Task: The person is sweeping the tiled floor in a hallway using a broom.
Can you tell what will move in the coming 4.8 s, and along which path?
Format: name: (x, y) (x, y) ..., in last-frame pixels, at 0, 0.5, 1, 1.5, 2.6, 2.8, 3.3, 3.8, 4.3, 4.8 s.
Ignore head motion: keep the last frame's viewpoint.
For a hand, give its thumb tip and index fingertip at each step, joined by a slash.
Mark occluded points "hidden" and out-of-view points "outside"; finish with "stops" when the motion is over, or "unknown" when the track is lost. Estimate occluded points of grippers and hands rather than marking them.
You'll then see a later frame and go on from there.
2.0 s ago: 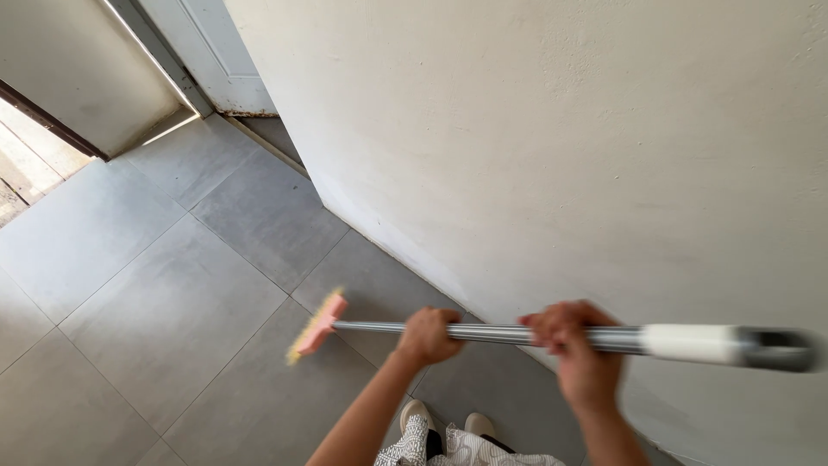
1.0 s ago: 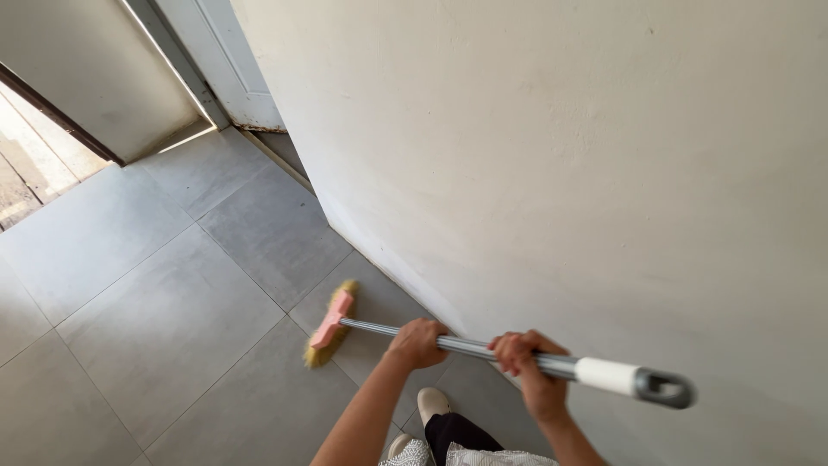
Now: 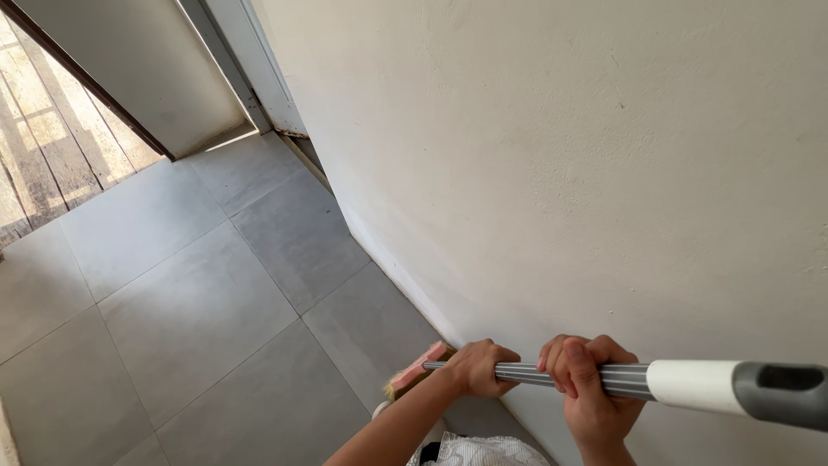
broom with pink head and striped metal handle: (515, 373) (411, 333) (332, 276) (393, 286) (323, 217) (334, 217) (264, 301) (209, 307) (366, 452) (263, 433)
left hand: (515, 381)/(503, 380) (408, 339)/(409, 335) (340, 284)/(341, 281) (418, 306)/(416, 307) (336, 225)/(330, 233) (363, 244)/(358, 243) (298, 315)/(301, 312) (240, 304)/(238, 305) (386, 463)/(392, 451) (300, 440)/(313, 433)
right hand: (577, 343)/(582, 381) (439, 337)/(444, 363) (345, 269)/(351, 288) (407, 217)/(415, 251) (331, 189)/(337, 213) (360, 147)/(370, 187) (246, 272)/(252, 304) (179, 316)/(188, 335) outside outside

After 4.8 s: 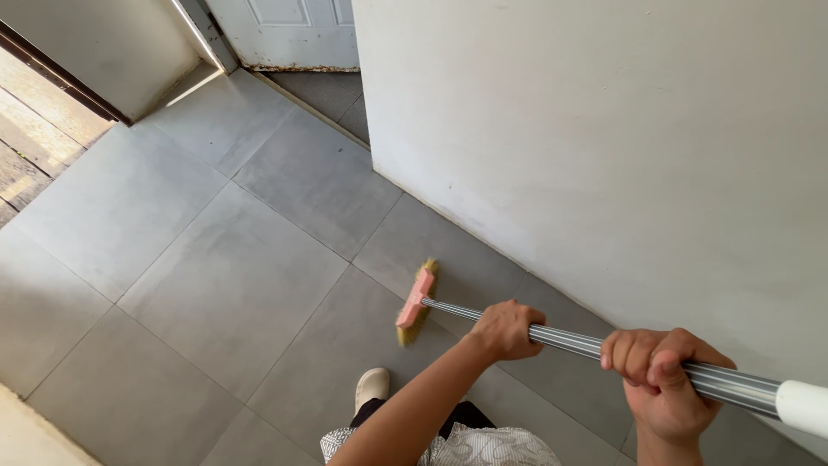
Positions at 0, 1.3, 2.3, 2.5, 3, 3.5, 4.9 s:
broom with pink head and striped metal handle: (551, 337) outside (181, 398) (194, 403) outside outside (202, 383)
left hand: (536, 342)/(539, 335) outside (214, 370)/(217, 368) (228, 368)/(226, 370) outside outside (275, 385)/(280, 381)
right hand: (671, 356)/(657, 376) outside (142, 455)/outside outside outside outside (57, 426)/(91, 457)

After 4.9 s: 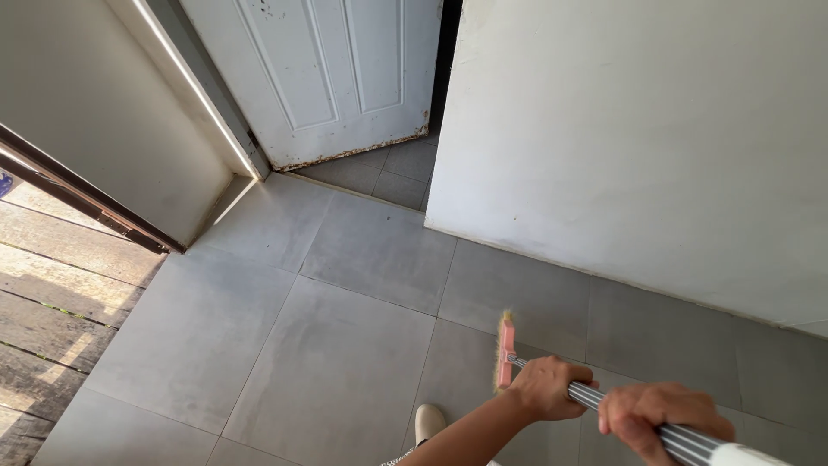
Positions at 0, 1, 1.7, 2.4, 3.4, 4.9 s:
broom with pink head and striped metal handle: (582, 393) (357, 315) (507, 262) (383, 253) (480, 181) (359, 70)
left hand: (585, 394)/(582, 392) (351, 325)/(351, 325) (517, 287)/(510, 284) (382, 273)/(376, 280) (495, 205)/(495, 204) (382, 116)/(381, 119)
right hand: (626, 416)/(644, 438) (383, 292)/(398, 310) (552, 215)/(561, 251) (417, 210)/(428, 233) (434, 138)/(467, 147) outside/(355, 3)

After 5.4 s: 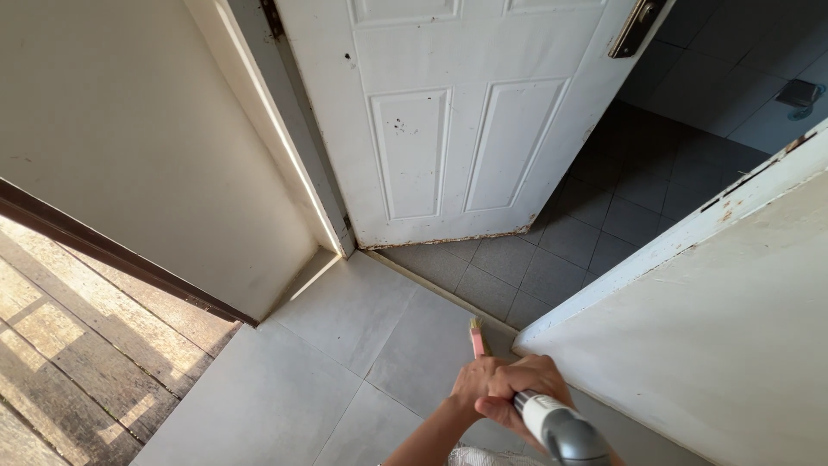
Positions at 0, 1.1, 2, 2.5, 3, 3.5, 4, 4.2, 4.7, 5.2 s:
broom with pink head and striped metal handle: (520, 396) (530, 302) (494, 280) (372, 325) (434, 224) (400, 240) (328, 270) (314, 283) (311, 232) (371, 204)
left hand: (514, 393)/(511, 388) (522, 315)/(520, 313) (491, 297)/(485, 292) (364, 343)/(361, 350) (459, 247)/(460, 240) (426, 260)/(426, 253) (346, 290)/(344, 294) (327, 304)/(326, 309) (324, 257)/(325, 256) (392, 221)/(391, 212)
right hand: (477, 414)/(514, 412) (604, 268)/(623, 290) (535, 250)/(552, 261) (398, 288)/(419, 298) (426, 166)/(457, 189) (373, 224)/(404, 227) (317, 226)/(349, 235) (312, 239)/(339, 250) (313, 175)/(346, 185) (320, 194)/(355, 182)

